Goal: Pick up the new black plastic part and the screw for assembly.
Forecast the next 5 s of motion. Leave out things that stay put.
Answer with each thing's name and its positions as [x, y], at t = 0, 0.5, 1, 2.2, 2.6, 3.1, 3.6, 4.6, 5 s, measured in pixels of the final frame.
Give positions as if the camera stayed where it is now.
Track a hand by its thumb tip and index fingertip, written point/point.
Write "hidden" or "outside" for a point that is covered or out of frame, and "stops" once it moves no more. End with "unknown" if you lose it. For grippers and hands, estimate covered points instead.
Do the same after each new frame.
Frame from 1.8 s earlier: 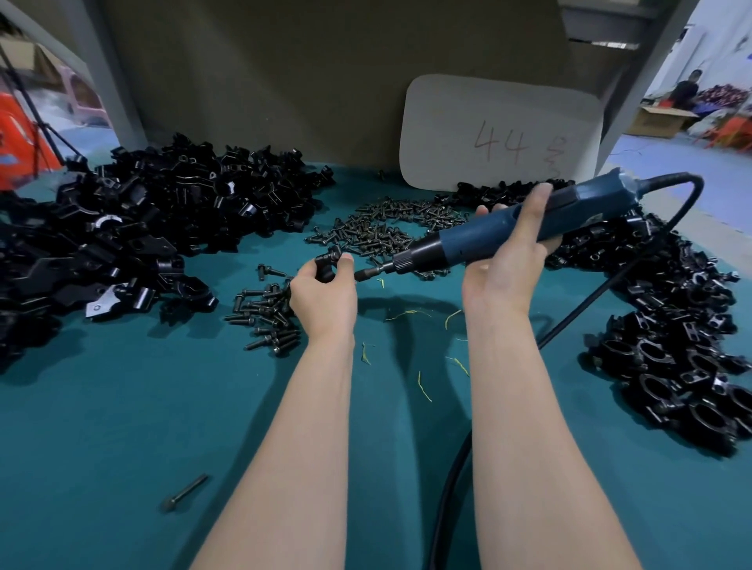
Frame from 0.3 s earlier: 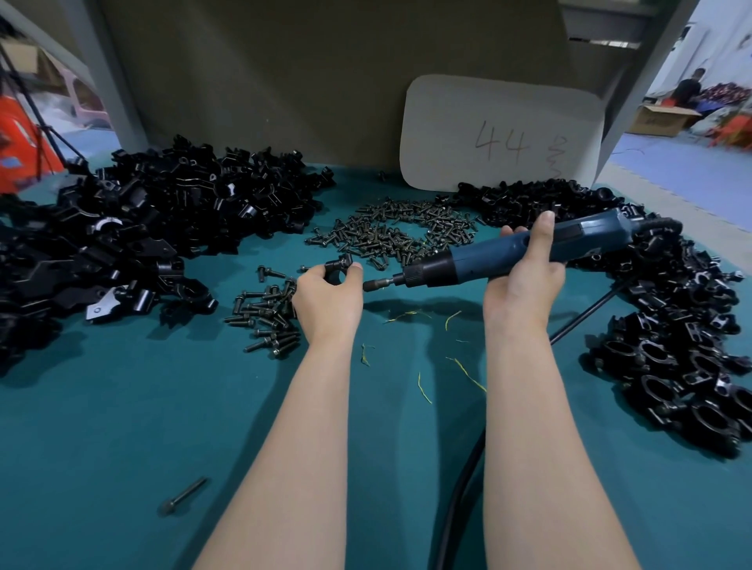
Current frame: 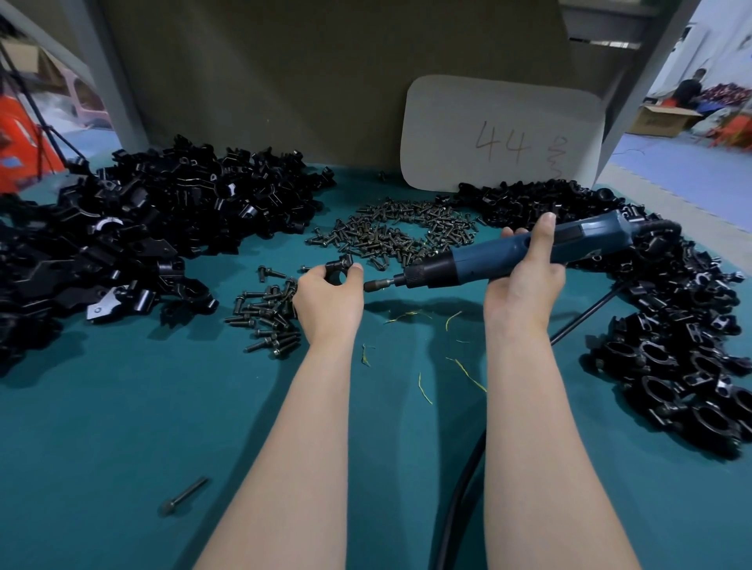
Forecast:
blue electric screwdriver: [511, 253] [516, 256] [472, 302] [459, 291] stops
black ring clamp assembly: [336, 271] [333, 269] [336, 261] [309, 252] [337, 261] [358, 262] [357, 258] stops
small metal screw: hidden hidden hidden hidden [391, 245] [388, 265] [382, 258] hidden hidden
left hand: [355, 258]/[355, 270] [350, 256]/[350, 267] [348, 248]/[351, 255] [318, 237]/[326, 245] [347, 245]/[352, 251] [369, 250]/[374, 255] [374, 254]/[369, 248] [378, 246]/[364, 229] [375, 248]/[370, 237]
right hand: [544, 221]/[533, 240] [566, 216]/[542, 233] [451, 277]/[509, 250] [368, 275]/[364, 262] [392, 250]/[388, 231] [394, 266]/[388, 263] [388, 254]/[381, 250] [385, 254]/[387, 279] [409, 231]/[413, 267]

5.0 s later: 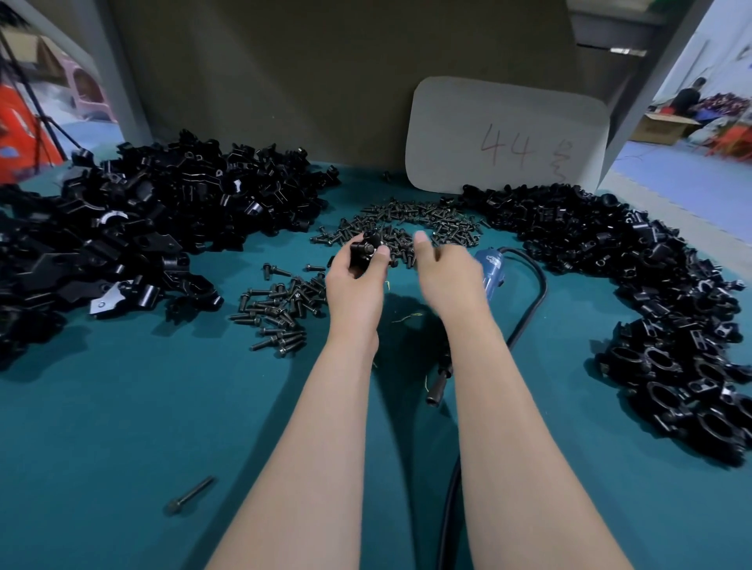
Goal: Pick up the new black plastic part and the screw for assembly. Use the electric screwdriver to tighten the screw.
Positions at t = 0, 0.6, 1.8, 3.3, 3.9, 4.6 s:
blue electric screwdriver: [488, 282] [485, 298] [509, 272] [517, 266] [509, 268] [505, 273]
black ring clamp assembly: [365, 254] [356, 263] [349, 263] [344, 263] stops
left hand: [383, 248]/[377, 237] [371, 254]/[371, 254] [364, 253]/[365, 257] [362, 249]/[362, 257] [356, 251]/[358, 257] [355, 253]/[357, 260]
right hand: [417, 232]/[420, 269] [475, 270]/[480, 273] [532, 228]/[525, 245] [554, 226]/[537, 247] [561, 229]/[555, 257] [557, 239]/[548, 264]

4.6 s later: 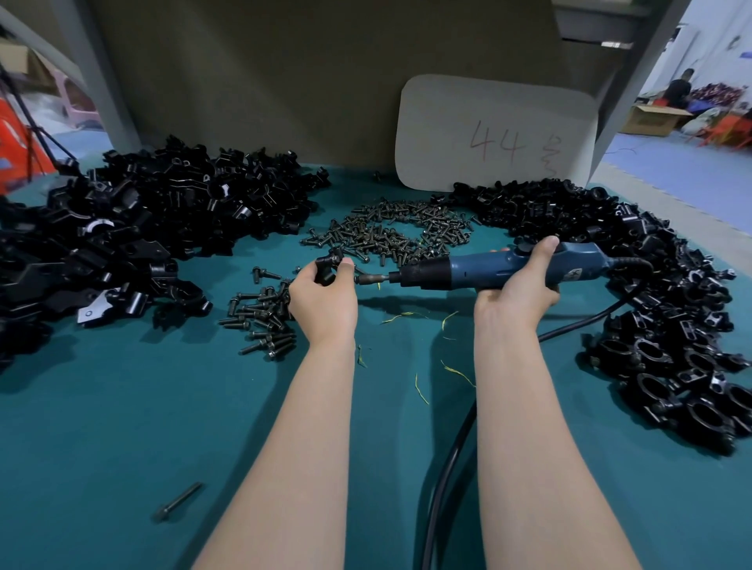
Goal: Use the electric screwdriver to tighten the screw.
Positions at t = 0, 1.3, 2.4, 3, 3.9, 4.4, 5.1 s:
blue electric screwdriver: [491, 269] [496, 246] [498, 257] [494, 257] [495, 255] [494, 257] [465, 307]
left hand: [343, 254]/[345, 261] [345, 257]/[345, 271] [346, 259]/[347, 279] [346, 256]/[348, 274] [342, 252]/[341, 266] [339, 249]/[340, 265] [341, 246]/[343, 250]
right hand: [544, 234]/[537, 259] [522, 214]/[520, 221] [554, 220]/[536, 222] [545, 218]/[532, 223] [530, 218]/[521, 230] [536, 223]/[526, 242] [453, 278]/[511, 256]

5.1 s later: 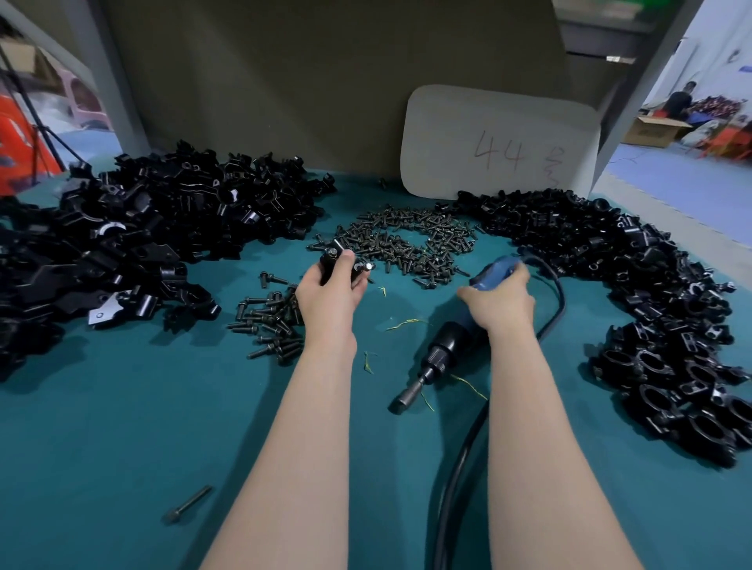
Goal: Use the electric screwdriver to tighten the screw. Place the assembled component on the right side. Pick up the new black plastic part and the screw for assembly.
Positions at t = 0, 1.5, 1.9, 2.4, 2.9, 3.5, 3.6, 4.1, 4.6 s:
blue electric screwdriver: [470, 315] [477, 297] [477, 297] [477, 297] [458, 315] [481, 288] [482, 291] [484, 289] [506, 282]
black ring clamp assembly: [337, 262] [356, 266] [365, 266] [362, 260] [351, 260] [341, 263] [340, 263] [341, 264] [345, 272]
small metal screw: hidden [396, 263] [391, 271] [390, 261] [376, 264] hidden hidden hidden hidden
left hand: [349, 253]/[350, 257] [363, 253]/[371, 260] [381, 256]/[381, 255] [380, 252]/[374, 247] [364, 248]/[365, 250] [354, 254]/[354, 257] [354, 254]/[353, 258] [355, 257]/[348, 258] [362, 261]/[364, 266]
right hand: [458, 286]/[515, 265] [401, 261]/[401, 257] [394, 272]/[394, 273] [392, 254]/[391, 280] [449, 260]/[491, 262] [525, 226]/[488, 246] [526, 229]/[484, 254] [524, 230]/[497, 250] [527, 239]/[528, 256]

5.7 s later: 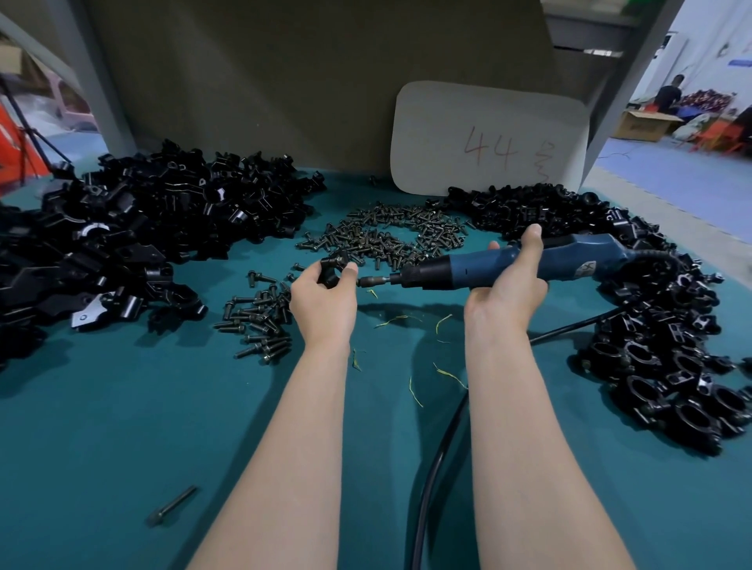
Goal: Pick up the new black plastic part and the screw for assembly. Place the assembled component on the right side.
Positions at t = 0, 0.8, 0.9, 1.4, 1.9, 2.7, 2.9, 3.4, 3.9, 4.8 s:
blue electric screwdriver: [493, 267] [508, 227] [508, 228] [505, 229] [497, 231] [529, 218] [473, 288] [462, 297] [452, 305] [452, 305]
black ring clamp assembly: [333, 271] [341, 277] [341, 278] [338, 279] [334, 278] [350, 284] [351, 266] [475, 252] [639, 243] hidden
left hand: [350, 260]/[350, 269] [353, 273]/[358, 286] [353, 271]/[358, 286] [351, 266]/[356, 285] [346, 261]/[349, 286] [366, 275]/[354, 293] [367, 259]/[351, 232] [486, 250]/[478, 220] [565, 296]/[568, 290] [85, 207]/[89, 189]
right hand: [525, 230]/[519, 250] [510, 194]/[522, 193] [509, 194]/[521, 192] [504, 198]/[523, 197] [495, 200]/[519, 199] [561, 151]/[523, 160] [444, 248]/[507, 231] [508, 265]/[497, 253] [621, 236]/[610, 227] [181, 288]/[187, 269]

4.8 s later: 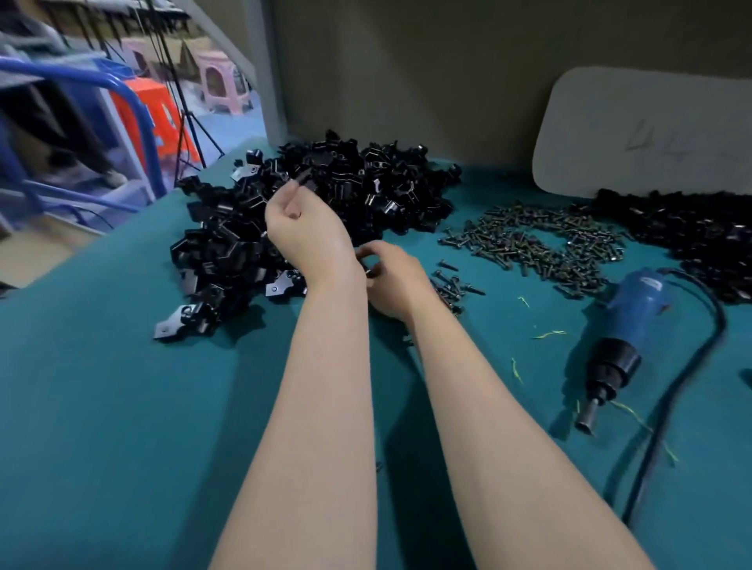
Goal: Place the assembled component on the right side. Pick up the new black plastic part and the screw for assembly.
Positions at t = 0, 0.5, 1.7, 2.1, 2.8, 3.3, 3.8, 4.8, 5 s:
black clamp half: [301, 182] [483, 248] [548, 225] [621, 225] [593, 237] [556, 243] [524, 271] [525, 264] [518, 262]
black clamp half: [368, 270] [505, 249] [586, 239] [622, 238] [599, 252] [567, 254] [530, 281] [533, 273] [526, 271]
small black plastic part: hidden hidden hidden hidden hidden [634, 226] [563, 262] [557, 264] [566, 252]
left hand: [298, 196]/[300, 180] [484, 225]/[498, 234] [569, 222]/[529, 218] [614, 232]/[615, 202] [601, 249]/[610, 231] [566, 258]/[574, 239] [510, 252]/[523, 266] [549, 265]/[546, 251] [552, 263]/[534, 247]
right hand: [351, 274]/[352, 256] [511, 232]/[500, 221] [611, 237]/[600, 235] [691, 285]/[708, 276] [692, 290]/[702, 292] [629, 237]/[649, 228] [566, 263]/[549, 249] [569, 255]/[569, 242] [581, 249]/[590, 234]

